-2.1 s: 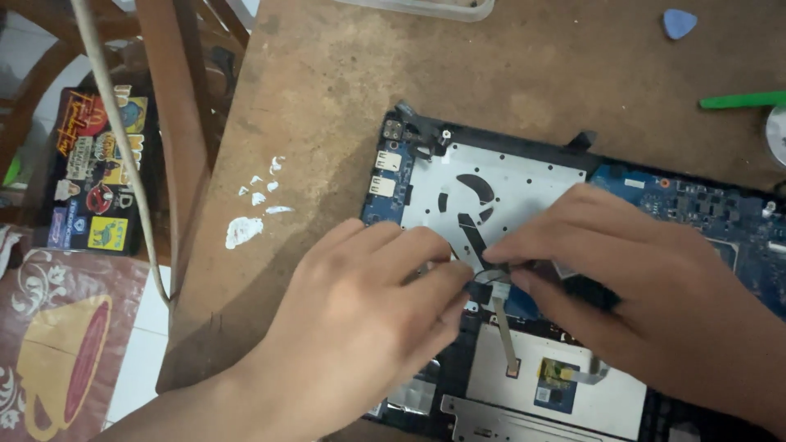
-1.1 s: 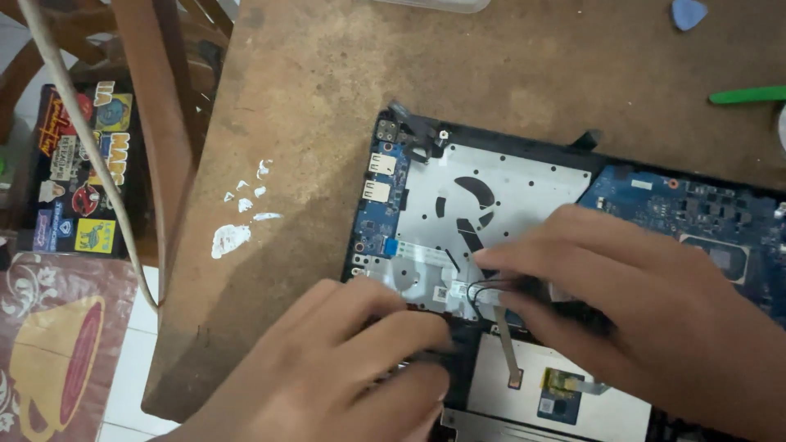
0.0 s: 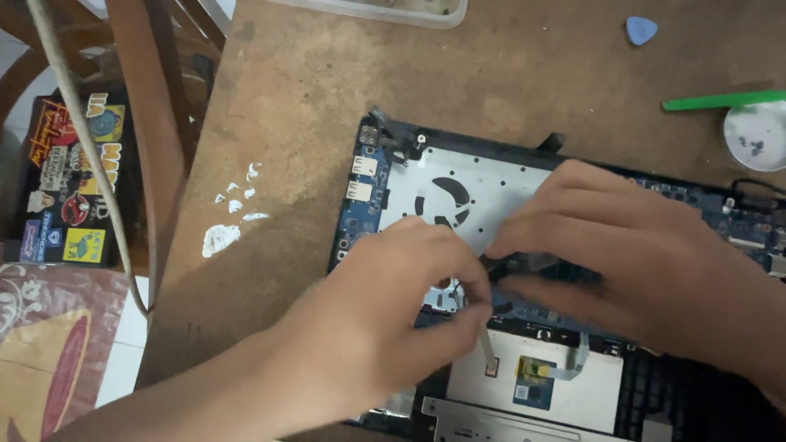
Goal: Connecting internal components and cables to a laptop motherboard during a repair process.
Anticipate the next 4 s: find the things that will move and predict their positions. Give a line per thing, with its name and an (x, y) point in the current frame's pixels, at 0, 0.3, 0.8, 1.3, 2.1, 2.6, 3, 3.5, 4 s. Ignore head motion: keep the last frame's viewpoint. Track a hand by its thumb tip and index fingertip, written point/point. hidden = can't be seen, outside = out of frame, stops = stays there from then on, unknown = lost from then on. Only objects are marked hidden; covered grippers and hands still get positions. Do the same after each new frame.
thin antenna wires with black tape: (494, 268) (496, 270) (501, 274) (502, 280) (500, 280) (493, 282) (461, 274) (439, 267) (432, 264)
left hand: (480, 312)/(481, 315) (477, 307)/(477, 310) (476, 300)/(476, 300) (468, 309)/(466, 312) (457, 295)/(458, 304) (453, 294)/(457, 296) (437, 285)/(445, 287) (416, 275)/(415, 278) (408, 270)/(411, 275)
right hand: (512, 295)/(494, 261) (539, 301)/(487, 259) (537, 290)/(477, 237) (541, 284)/(490, 229) (539, 286)/(497, 238) (547, 293)/(512, 247) (484, 299)/(483, 305) (471, 306)/(438, 296) (459, 287)/(457, 283)

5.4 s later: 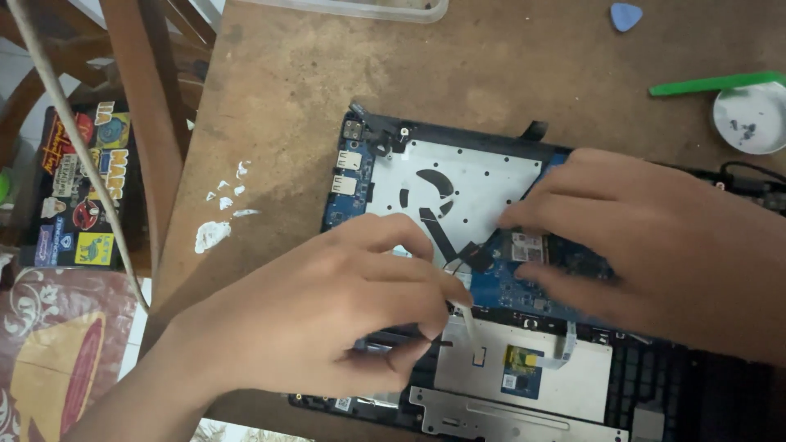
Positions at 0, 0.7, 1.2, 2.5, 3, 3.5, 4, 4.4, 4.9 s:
small Wi-Fi card with white label: (528, 247) (532, 250) (525, 244) (525, 246) (528, 244) (526, 244) (526, 245) (526, 248) (538, 227)
thin antenna wires with black tape: (464, 258) (477, 252) hidden hidden hidden hidden (493, 231) hidden hidden
left hand: (424, 334)/(413, 346) (457, 312)/(449, 315) (475, 300)/(466, 288) (477, 267)/(472, 269) (484, 267)/(473, 275) (474, 281)/(473, 281) (465, 267)/(463, 270) (465, 284)/(465, 284) (478, 266)/(480, 274)
right hand: (529, 281)/(500, 226) (536, 273)/(515, 243) (529, 267)/(501, 230) (533, 270)/(506, 204) (535, 264)/(504, 205) (519, 260)/(490, 196) (526, 263)/(493, 184) (535, 278)/(515, 185) (610, 326)/(572, 274)

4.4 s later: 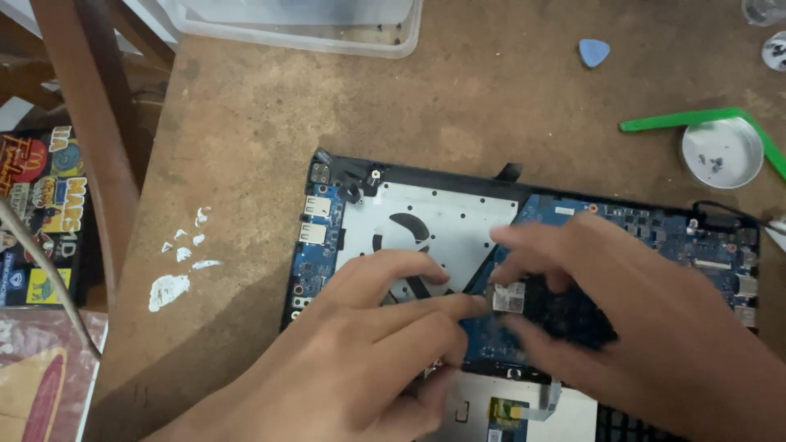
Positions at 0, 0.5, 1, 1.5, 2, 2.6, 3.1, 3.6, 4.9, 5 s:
small Wi-Fi card with white label: (508, 297) (520, 295) (529, 295) (529, 292) (531, 294) (523, 292) (511, 296) stops
thin antenna wires with black tape: hidden hidden hidden hidden hidden hidden hidden (449, 300) (447, 316) (449, 316)
left hand: (444, 357)/(444, 362) (457, 339)/(460, 350) (487, 345)/(482, 350) (489, 361)/(481, 368) (490, 363)/(487, 367) (485, 365)/(493, 347) (496, 399)/(468, 354) (466, 371)/(464, 354) (415, 331)/(399, 341) (431, 333)/(408, 340)
right hand: (519, 328)/(495, 231) (597, 374)/(556, 322) (565, 404)/(532, 335) (549, 389)/(524, 329) (566, 391)/(536, 328) (567, 391)/(535, 322) (542, 392)/(514, 314) (543, 387)/(519, 310) (537, 370)/(515, 306) (535, 370)/(514, 307)

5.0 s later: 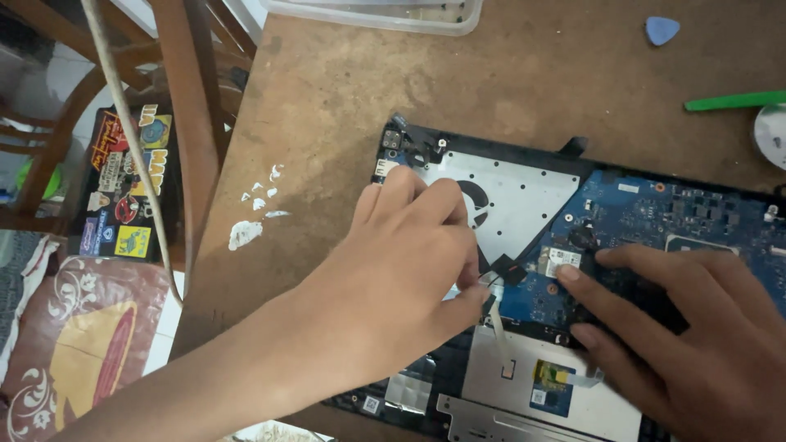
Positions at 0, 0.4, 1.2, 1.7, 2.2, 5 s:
left hand: (483, 286)/(459, 293) (484, 293)/(462, 298) (499, 301)/(491, 286) (526, 385)/(496, 304) (545, 400)/(495, 303) (519, 272)/(522, 252)
right hand: (583, 337)/(566, 273) (582, 338)/(567, 272) (583, 331)/(570, 278) (588, 339)/(574, 273) (587, 338)/(573, 277) (743, 405)/(713, 356)

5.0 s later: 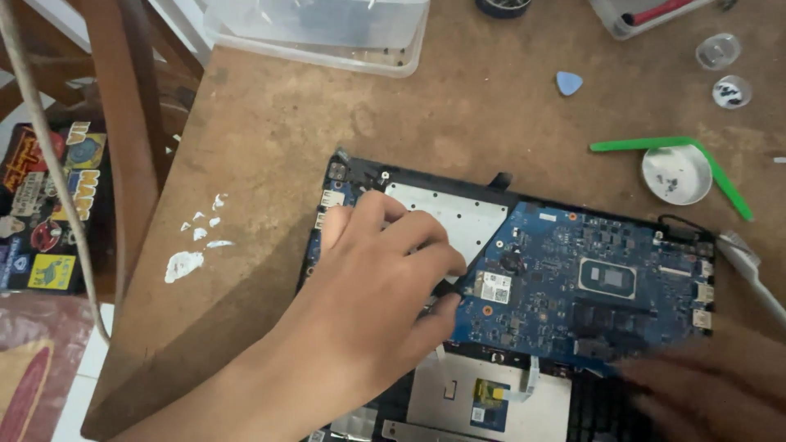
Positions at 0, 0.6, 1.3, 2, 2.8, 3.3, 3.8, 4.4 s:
metal tweezers: hidden hidden hidden outside outside (707, 279) (579, 250) (490, 244)
left hand: (455, 298)/(457, 279) (435, 313)/(430, 281) (437, 321)/(430, 279) (424, 303)/(418, 308) (432, 314)/(420, 316) (437, 309)/(429, 314) (438, 310)/(431, 316) (429, 307)/(424, 318)
right hand: (647, 408)/(622, 366) (522, 304)/(477, 298) (537, 327)/(498, 302) outside outside unknown

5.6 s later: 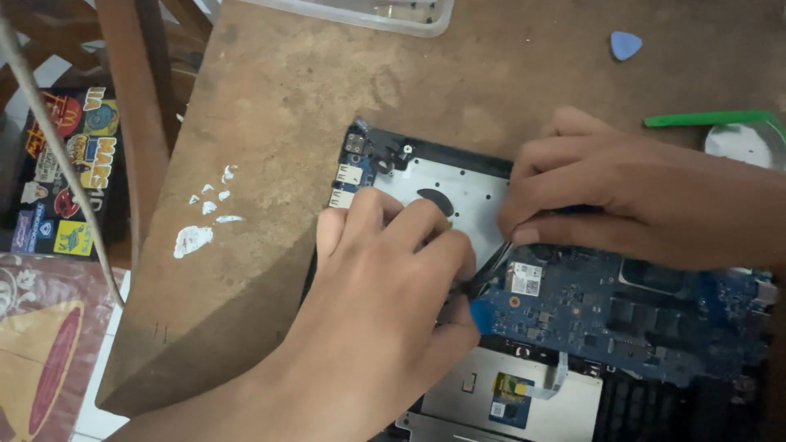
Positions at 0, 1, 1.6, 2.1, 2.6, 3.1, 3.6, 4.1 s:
thin antenna wires with black tape: (470, 287) (478, 289) (474, 285) (475, 287) (470, 292) (484, 302) hidden hidden
metal tweezers: (501, 255) (578, 272) (611, 257) (556, 274) (553, 273) (627, 288) (778, 281) outside
left hand: (450, 299)/(448, 291) (464, 298)/(458, 300) (484, 312)/(463, 269) (480, 313)/(462, 266) (480, 345)/(475, 295) (506, 315)/(459, 308) (456, 285)/(473, 312) (467, 351)/(473, 323)
right hand: (526, 241)/(513, 254) (581, 290)/(564, 259) (610, 268)/(581, 241) (595, 296)/(542, 254) (589, 283)/(543, 254) (668, 283)/(637, 264) unknown

